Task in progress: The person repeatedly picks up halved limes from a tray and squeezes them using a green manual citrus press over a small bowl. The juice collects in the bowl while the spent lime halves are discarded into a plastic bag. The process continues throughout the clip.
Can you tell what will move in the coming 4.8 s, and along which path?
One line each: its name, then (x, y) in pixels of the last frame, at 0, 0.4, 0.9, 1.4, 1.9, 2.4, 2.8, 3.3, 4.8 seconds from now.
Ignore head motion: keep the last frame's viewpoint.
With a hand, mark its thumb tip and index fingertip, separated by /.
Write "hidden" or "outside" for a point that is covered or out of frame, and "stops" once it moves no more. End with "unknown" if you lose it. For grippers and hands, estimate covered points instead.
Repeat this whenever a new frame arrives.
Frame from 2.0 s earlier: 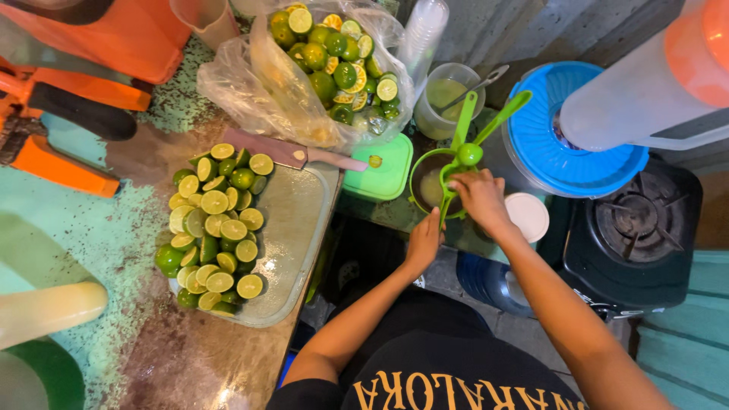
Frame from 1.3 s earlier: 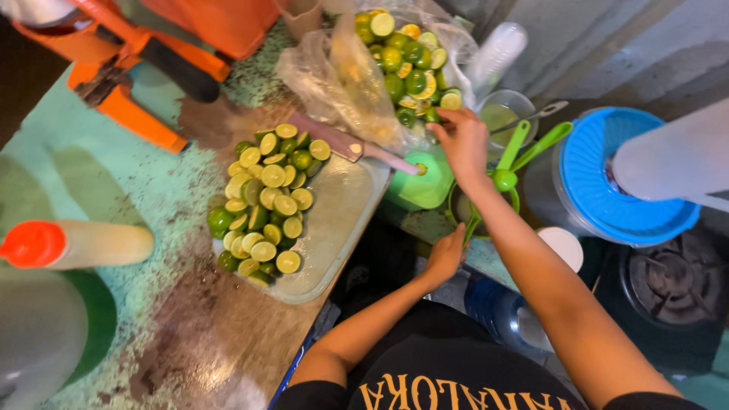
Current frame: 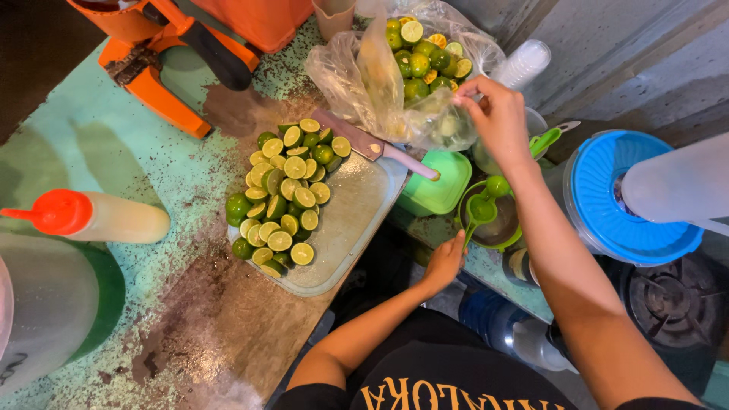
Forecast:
green citrus press: (486, 203) (477, 199) (494, 202) (496, 192) (520, 202) (523, 199) (529, 198) (525, 207) (519, 209)
lime half: hidden hidden (323, 182) (378, 185) (527, 210) (512, 208) (508, 206) hidden hidden
left hand: (461, 232)/(465, 256) (456, 229)/(461, 249) (467, 239)/(471, 253) (472, 241)/(468, 225) (487, 228)/(489, 254) (490, 228)/(490, 253) (487, 224)/(489, 251) (497, 234)/(493, 234) (504, 262)/(495, 257)
right hand: (458, 102)/(464, 95) (449, 131)/(443, 115) (322, 199)/(316, 173) (379, 196)/(382, 175) (547, 207)/(536, 199) (521, 209)/(523, 200) (616, 165)/(591, 153) (528, 216)/(495, 225) (500, 232)/(497, 231)

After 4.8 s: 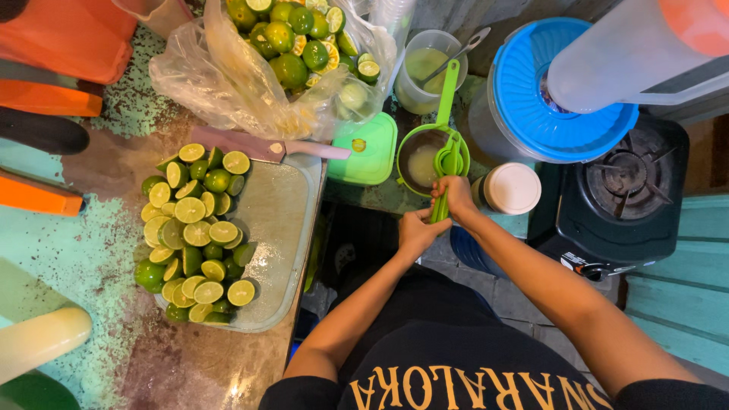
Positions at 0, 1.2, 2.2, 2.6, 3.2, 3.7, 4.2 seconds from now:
green citrus press: (449, 161) (436, 149) (422, 153) (380, 175) (340, 202) (427, 156) (444, 159)
lime half: hidden (430, 159) (362, 76) stops
lime half: (218, 180) (218, 180) (218, 180) (210, 184) (231, 182) (420, 167) (434, 168)
left hand: (449, 221)/(441, 218) (426, 206)/(431, 209) (397, 208)/(408, 211) (349, 233)/(366, 235) (320, 249)/(344, 250) (392, 205)/(408, 213) (412, 201)/(425, 209)
right hand: (440, 188)/(437, 188) (428, 176)/(426, 160) (285, 166)/(269, 155) (199, 209)/(180, 192) (226, 209)/(207, 189) (419, 181)/(416, 165) (435, 174)/(436, 164)

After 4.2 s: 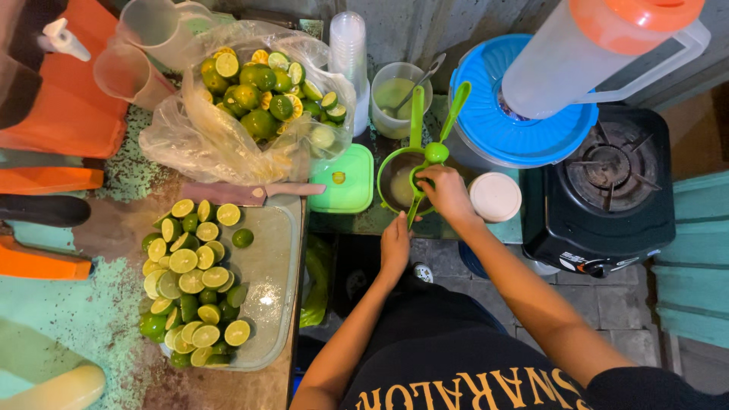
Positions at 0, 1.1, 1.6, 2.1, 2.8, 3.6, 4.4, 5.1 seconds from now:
green citrus press: (426, 170) (426, 174) (429, 177) (422, 181) (427, 180) (430, 175) (431, 165) (389, 201)
lime half: (421, 180) hidden hidden hidden hidden hidden (430, 176) (395, 150)
left hand: (402, 213)/(417, 219) (410, 217)/(417, 220) (417, 217)/(423, 222) (444, 238)/(424, 222) (453, 242)/(443, 243) (459, 238)/(441, 223) (438, 218)/(444, 220) (388, 251)/(398, 254)
right hand: (420, 185)/(419, 176) (439, 182)/(413, 198) (435, 203)/(419, 201) (426, 208)/(418, 206) (419, 202)/(424, 212) (428, 198)/(420, 203) (435, 189)/(427, 175) (406, 149)/(391, 154)

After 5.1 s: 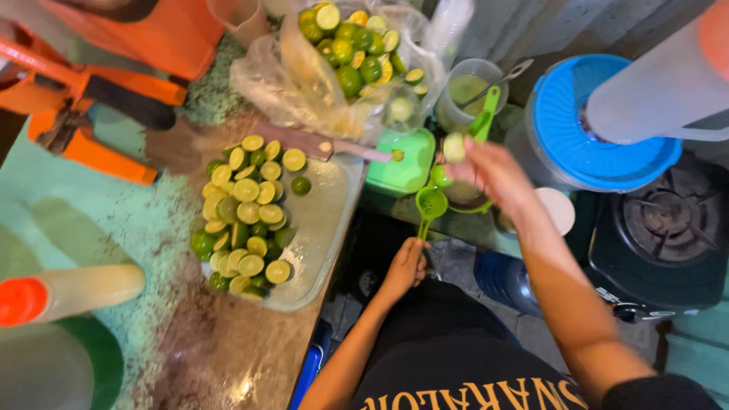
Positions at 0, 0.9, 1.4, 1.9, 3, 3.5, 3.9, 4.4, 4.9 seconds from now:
green citrus press: (433, 196) (375, 220) (387, 210) (457, 178) (465, 173) (470, 180) (471, 180) (468, 186) (466, 186)
lime half: (301, 186) (279, 198) (366, 188) (451, 187) hidden hidden hidden hidden hidden
left hand: (420, 243)/(427, 249) (365, 262)/(376, 268) (376, 254)/(385, 259) (434, 226)/(441, 234) (445, 213)/(449, 219) (459, 220)/(449, 216) (484, 244)/(455, 225) (476, 247)/(472, 246) (471, 246)/(472, 243)
right hand: (472, 146)/(453, 148) (281, 210)/(267, 192) (362, 205)/(359, 186) (448, 197)/(448, 185) (488, 174)/(468, 193) (467, 212)/(453, 206) (469, 216)/(457, 209) (464, 220)/(459, 215) (460, 217)/(457, 217)

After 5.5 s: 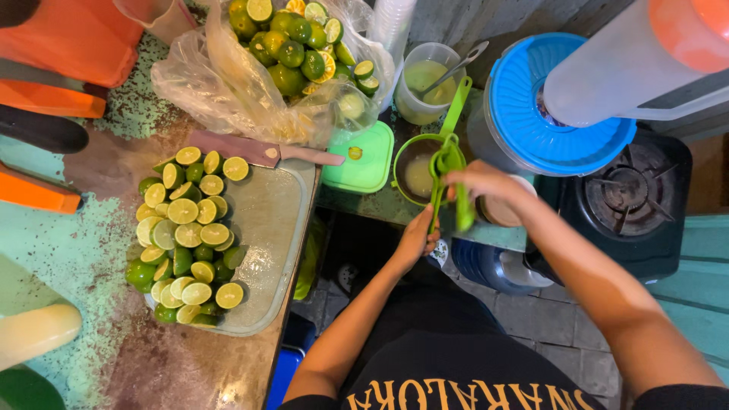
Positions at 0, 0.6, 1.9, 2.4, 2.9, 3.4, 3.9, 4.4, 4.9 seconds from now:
green citrus press: (447, 163) (437, 159) (399, 192) (351, 214) (330, 228) (371, 201) (440, 166) stops
lime half: hidden (434, 168) (319, 18) (289, 20) (259, 23) stops
lime half: hidden hidden hidden hidden (194, 209) (317, 178) (434, 178) (435, 170) hidden
lime half: hidden hidden hidden hidden (158, 238) (290, 208) (278, 225) (265, 241) (253, 256)
left hand: (428, 208)/(436, 225) (423, 205)/(429, 224) (383, 238)/(388, 259) (341, 261)/(351, 280) (326, 271)/(337, 288) (358, 246)/(367, 264) (419, 213)/(425, 233) (422, 206)/(427, 227) (422, 207)/(426, 228)
right hand: (447, 176)/(451, 190) (434, 186)/(434, 167) (316, 5)/(330, 23) (247, 68)/(246, 69) (188, 234)/(175, 206) (329, 200)/(317, 175) (440, 188)/(435, 172) (463, 156)/(460, 149) (478, 142)/(473, 153)

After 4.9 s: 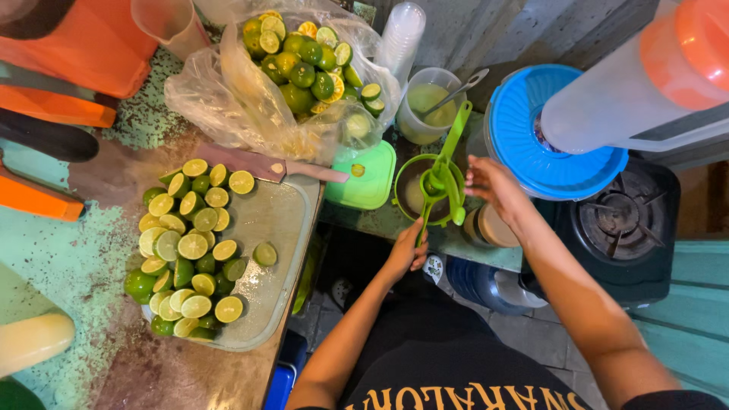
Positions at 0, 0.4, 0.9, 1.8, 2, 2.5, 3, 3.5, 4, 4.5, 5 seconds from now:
green citrus press: (437, 179) (446, 182) (444, 186) (443, 185) (441, 185) (439, 186) (440, 178) (438, 177) (441, 180) (402, 188) (350, 209)
lime half: hidden hidden hidden hidden hidden hidden (436, 185) (432, 184) (437, 192) (370, 88) hidden
left hand: (419, 219)/(423, 239) (428, 222)/(430, 241) (427, 224)/(430, 243) (452, 246)/(446, 244) (449, 246)/(446, 239) (450, 242)/(444, 241) (423, 220)/(433, 236) (425, 220)/(435, 235) (427, 223)/(436, 240) (390, 233)/(402, 248) (343, 264)/(356, 277)
right hand: (473, 157)/(468, 168) (455, 194)/(428, 205) (446, 209)/(427, 210) (440, 214)/(433, 212) (438, 214)/(433, 214) (437, 214)/(427, 213) (484, 136)/(458, 160) (449, 183)/(452, 173) (434, 200)/(435, 192) (374, 82)/(375, 85) (249, 276)/(224, 252)

